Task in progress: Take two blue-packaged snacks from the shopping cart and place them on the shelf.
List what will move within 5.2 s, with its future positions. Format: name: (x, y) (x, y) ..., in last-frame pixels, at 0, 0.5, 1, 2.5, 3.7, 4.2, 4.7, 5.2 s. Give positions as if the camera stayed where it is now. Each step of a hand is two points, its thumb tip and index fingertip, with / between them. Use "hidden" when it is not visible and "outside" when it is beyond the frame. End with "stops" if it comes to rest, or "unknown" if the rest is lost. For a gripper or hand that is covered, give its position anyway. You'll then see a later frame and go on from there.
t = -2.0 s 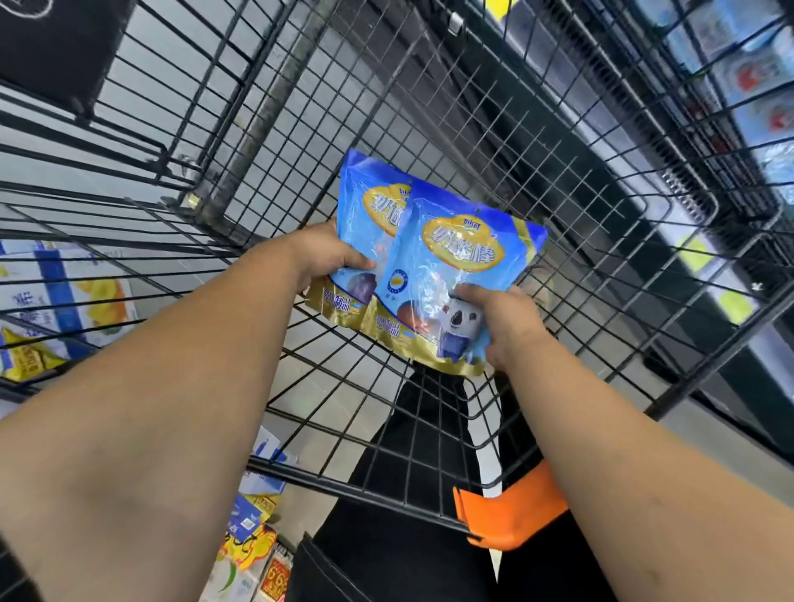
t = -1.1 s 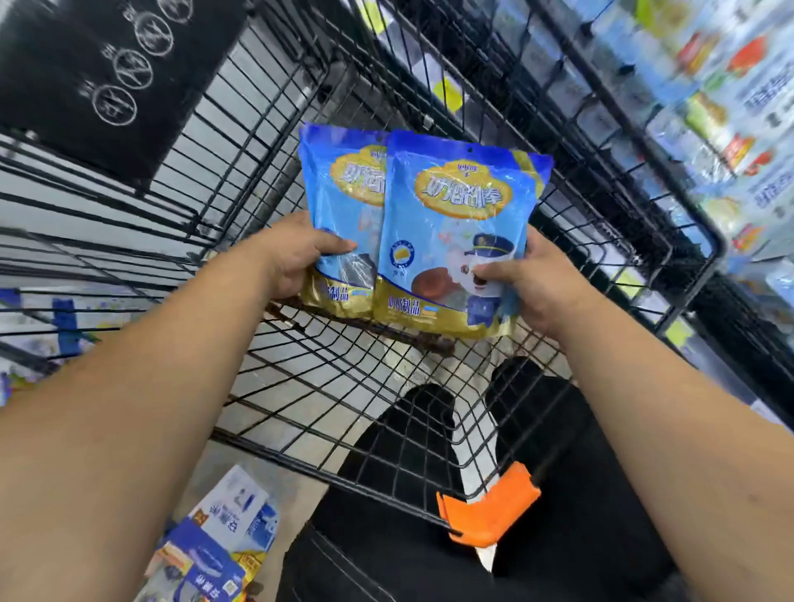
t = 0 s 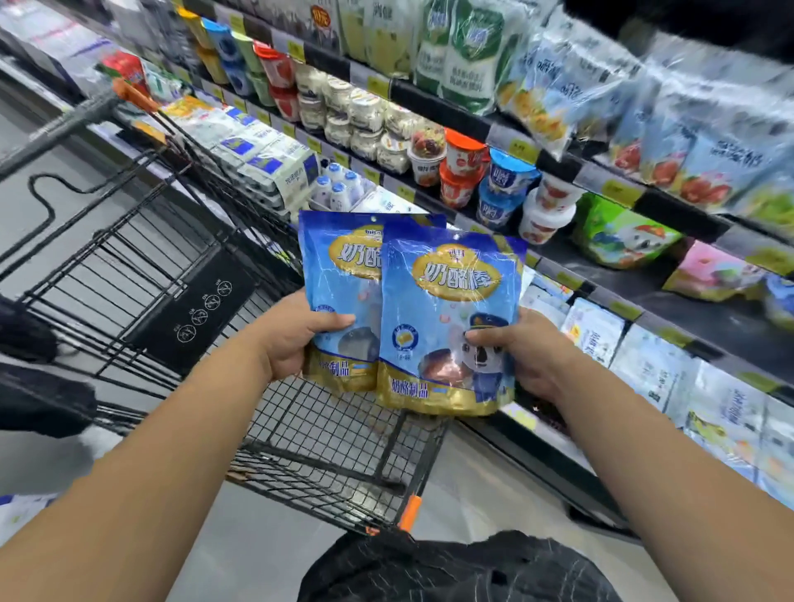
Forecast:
blue koala cheese snack pouch: (449, 317) (717, 293) outside (792, 385) (780, 367) outside outside outside
blue koala cheese snack pouch: (347, 300) (529, 256) (711, 259) (660, 324) (663, 320) (658, 318) (676, 320) (683, 327)
left hand: (356, 327)/(364, 298) (546, 287)/(554, 259) (727, 292)/(714, 261) (658, 331)/(657, 329) (646, 324)/(662, 322) (637, 321)/(655, 326) (658, 323)/(670, 324) (664, 329)/(674, 329)
right hand: (464, 347)/(464, 322) (692, 323)/(698, 291) outside (757, 419)/(769, 408) (767, 399)/(772, 384) outside outside outside

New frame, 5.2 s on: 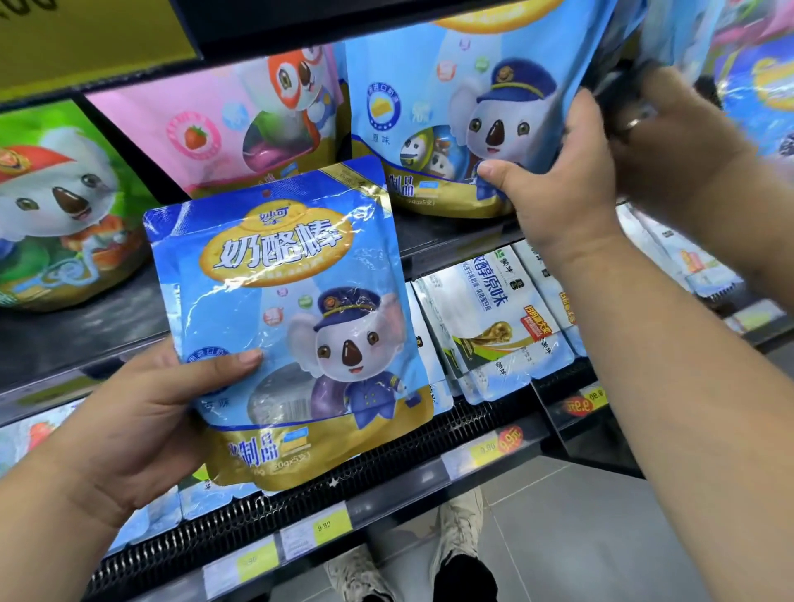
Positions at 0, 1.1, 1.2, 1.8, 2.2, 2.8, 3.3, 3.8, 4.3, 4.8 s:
blue koala cheese snack pouch: (469, 93) (443, 74) (436, 72) (444, 68) (444, 68) (444, 68) hidden hidden hidden hidden
blue koala cheese snack pouch: (292, 323) (297, 313) (297, 308) (314, 298) (363, 262) (447, 203) (452, 143) (467, 136) (466, 133) (456, 112)
left hand: (252, 386)/(290, 332) (267, 391)/(295, 326) (269, 389)/(297, 327) (296, 376)/(317, 308) (337, 329)/(364, 271) (338, 160)/(402, 181) (343, 88)/(402, 102) (377, 83)/(401, 106) (414, 172)/(409, 149) (432, 152)/(370, 92)
right hand: (478, 164)/(530, 106) (433, 146)/(484, 111) (421, 149)/(472, 118) (462, 166)/(483, 141) (465, 220)/(468, 207) (545, 190)/(534, 198) (570, 120)/(554, 121) (596, 91)/(579, 90) (545, 162)/(532, 144) (509, 114)/(534, 97)

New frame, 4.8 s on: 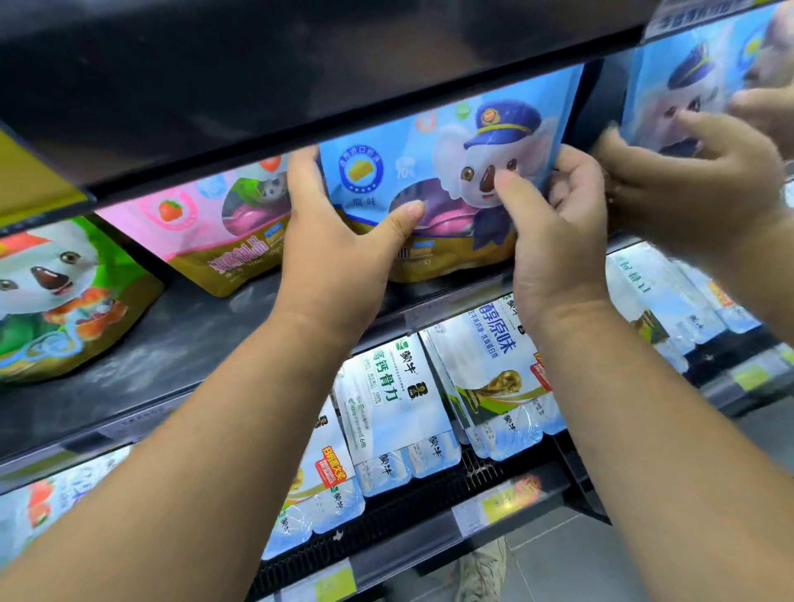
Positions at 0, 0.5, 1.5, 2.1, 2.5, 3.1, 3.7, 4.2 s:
blue koala cheese snack pouch: (444, 168) (440, 163) (428, 117) (430, 121) (426, 114) (411, 130) (413, 125) (411, 136)
pink strawberry cheese snack pouch: (205, 217) (205, 217) (205, 217) (205, 217) (205, 217) (205, 217) (181, 190) (189, 191)
left hand: (419, 211)/(353, 152) (416, 257)/(362, 226) (403, 188)/(376, 157) (402, 181)/(376, 160) (393, 179)/(370, 147) (330, 219)/(303, 204) (291, 221)/(251, 206) (240, 243)/(188, 229)
right hand: (500, 169)/(529, 147) (444, 233)/(513, 192) (441, 175)/(482, 135) (427, 164)/(501, 99) (419, 155)/(494, 93) (378, 192)/(423, 152) (371, 171)/(415, 143) (254, 205)/(313, 179)

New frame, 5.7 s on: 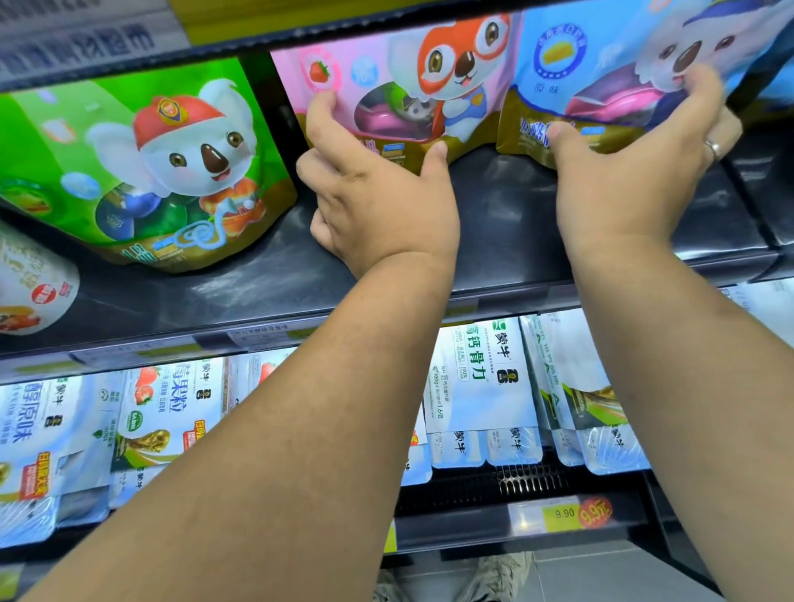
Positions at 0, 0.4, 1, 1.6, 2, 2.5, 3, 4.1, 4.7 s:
blue koala cheese snack pouch: (633, 62) (630, 68) (576, 120) stops
pink strawberry cheese snack pouch: (397, 84) (394, 85) (384, 105) stops
green koala cheese snack pouch: (149, 168) (149, 168) (149, 168) (220, 147) (261, 134) (258, 140) (263, 142) (261, 152) (237, 151)
left hand: (442, 139)/(327, 100) (436, 147)/(326, 101) (308, 226)/(245, 182) (248, 209)/(114, 160) (279, 176)/(157, 119) (193, 171)/(41, 160) (180, 179)/(90, 157) (103, 202)/(114, 181) (115, 224)/(84, 190)
right hand: (550, 130)/(692, 69) (537, 117)/(689, 65) (389, 192)/(498, 119) (335, 170)/(431, 85) (334, 172)/(401, 120) (264, 176)/(310, 139) (260, 173)/(303, 150) (328, 158)/(304, 153) (288, 170)/(320, 141)

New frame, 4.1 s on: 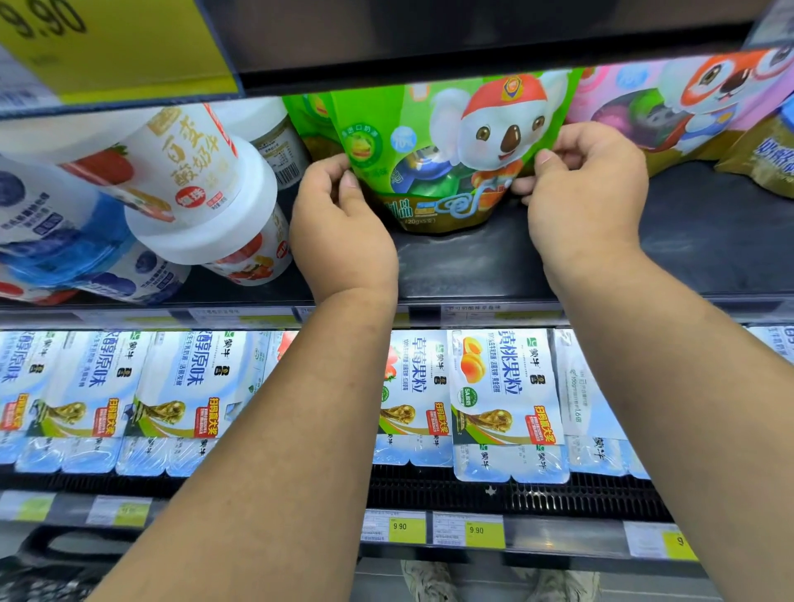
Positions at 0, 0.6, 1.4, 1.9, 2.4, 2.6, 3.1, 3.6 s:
blue koala cheese snack pouch: (769, 139) (769, 139) (769, 139) (769, 139) (769, 139) (769, 139) outside outside
pink strawberry cheese snack pouch: (670, 106) (670, 106) (670, 106) (664, 83) (652, 83) (650, 96) (641, 101) (641, 101)
green koala cheese snack pouch: (447, 143) (427, 142) (411, 114) (414, 105) (413, 110) (418, 122) (413, 122) (423, 122)
left hand: (339, 176)/(345, 157) (344, 197)/(321, 163) (409, 176)/(365, 148) (451, 147)/(360, 121) (451, 154)/(370, 135) (498, 171)/(420, 150) (519, 174)/(443, 156) (520, 175)/(442, 161)
right hand: (545, 152)/(535, 145) (516, 159)/(553, 134) (455, 197)/(446, 161) (607, 154)/(642, 135) (599, 158)/(628, 140) (632, 160)/(666, 147) (778, 151)/outside (788, 147)/outside

